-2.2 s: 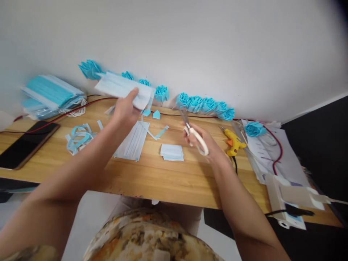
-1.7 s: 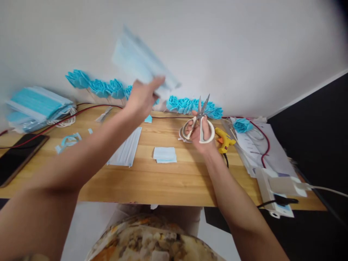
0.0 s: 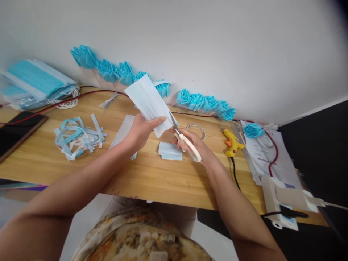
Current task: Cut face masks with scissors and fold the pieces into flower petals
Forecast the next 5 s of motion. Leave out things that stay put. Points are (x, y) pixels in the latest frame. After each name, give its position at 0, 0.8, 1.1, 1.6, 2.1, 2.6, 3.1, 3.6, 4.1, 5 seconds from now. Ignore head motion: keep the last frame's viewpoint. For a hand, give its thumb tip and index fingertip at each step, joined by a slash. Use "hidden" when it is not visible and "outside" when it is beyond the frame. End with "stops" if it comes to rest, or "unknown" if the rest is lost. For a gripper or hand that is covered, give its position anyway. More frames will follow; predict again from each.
light blue face mask: (149, 104) (149, 105) (149, 105) (148, 105) (149, 104) (150, 105) (155, 110) (155, 110) stops
left hand: (166, 117)/(161, 110) (166, 117)/(162, 111) (166, 117)/(162, 110) (166, 117)/(162, 110) (166, 117)/(161, 110) (166, 115)/(163, 111) (170, 120)/(166, 116) (168, 118)/(167, 116) (168, 118)/(167, 116) (164, 112)/(162, 114)
right hand: (176, 140)/(169, 134) (176, 139)/(169, 134) (176, 139)/(169, 134) (174, 141)/(168, 134) (173, 142)/(168, 132) (175, 141)/(169, 137) (175, 141)/(176, 142) (174, 140)/(176, 142) (172, 140)/(173, 140) (170, 143)/(175, 143)

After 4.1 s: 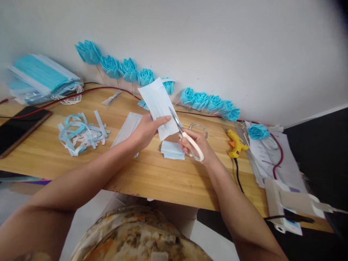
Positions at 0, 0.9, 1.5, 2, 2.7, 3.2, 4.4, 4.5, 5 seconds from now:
light blue face mask: (159, 108) (158, 110) (163, 116) (163, 116) (162, 117) (162, 117) (166, 125) stops
left hand: (173, 117)/(171, 114) (169, 111)/(166, 112) (174, 119)/(171, 119) (175, 119)/(171, 119) (174, 118)/(171, 118) (171, 113)/(168, 113) (175, 119)/(171, 119) stops

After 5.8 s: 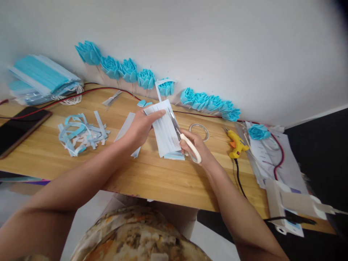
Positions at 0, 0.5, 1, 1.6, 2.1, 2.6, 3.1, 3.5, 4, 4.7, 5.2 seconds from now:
light blue face mask: (164, 128) (168, 132) (168, 134) (169, 134) (169, 134) (169, 134) (168, 138) stops
left hand: (167, 111)/(163, 112) (173, 116)/(168, 117) (174, 117)/(168, 119) (173, 117)/(168, 119) (174, 117)/(169, 118) (173, 116)/(167, 118) (174, 118)/(170, 118) stops
right hand: (175, 141)/(172, 139) (178, 139)/(172, 135) (178, 139)/(172, 137) (178, 139)/(176, 139) (178, 139)/(176, 140) (176, 140)/(175, 140) (178, 139)/(173, 139) (178, 139)/(174, 138) (178, 139)/(174, 140) (175, 140)/(176, 141) (180, 136)/(179, 140)

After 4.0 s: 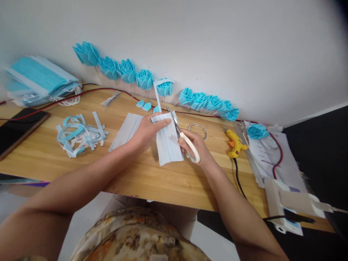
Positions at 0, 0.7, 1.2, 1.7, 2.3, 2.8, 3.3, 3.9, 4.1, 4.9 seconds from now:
light blue face mask: (168, 138) (168, 138) (168, 139) (176, 134) (202, 125) (198, 127) (192, 130) (192, 129) (193, 129) (180, 129)
white-handled scissors: (181, 135) (181, 135) (183, 134) (194, 132) (222, 125) (215, 125) (205, 125) (204, 125) (206, 124) (199, 126)
L-shaped mask edge strip: (155, 83) (155, 83) (155, 83) (155, 83) (156, 83) (128, 62) (42, 122) (32, 145) stops
thin blue-and-white mask edge strip: hidden hidden (182, 121) (180, 102) (160, 141) (121, 50) (51, 91) (99, 137) stops
left hand: (173, 120)/(170, 119) (174, 120)/(168, 120) (174, 120)/(169, 121) (168, 108)/(169, 116) (161, 128)/(166, 126) (98, 39)/(106, 34) (40, 90)/(49, 89) (95, 126)/(104, 124) (120, 140)/(127, 139) (182, 123)/(182, 121)
right hand: (176, 139)/(173, 140) (174, 140)/(175, 141) (179, 136)/(178, 140) (183, 141)/(182, 129) (212, 126)/(201, 120) (206, 127)/(199, 122) (197, 130)/(194, 126) (196, 129)/(194, 129) (197, 128)/(194, 126) (186, 133)/(185, 122)

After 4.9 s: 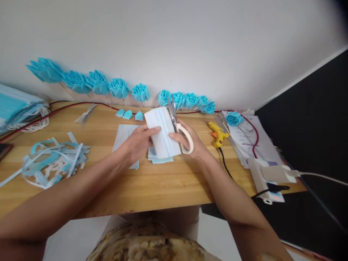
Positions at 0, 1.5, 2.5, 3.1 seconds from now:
light blue face mask: (162, 133) (152, 138) outside (135, 137)
white-handled scissors: (178, 127) (196, 143) stops
narrow straight white mask strip: hidden (173, 122) (69, 169) (66, 170)
left hand: (162, 126)/(164, 124) (155, 132)/(156, 126) outside (136, 131)/(133, 117)
right hand: (168, 136)/(167, 125) (173, 117)/(167, 119) (73, 138)/(62, 140) (141, 130)/(148, 139)

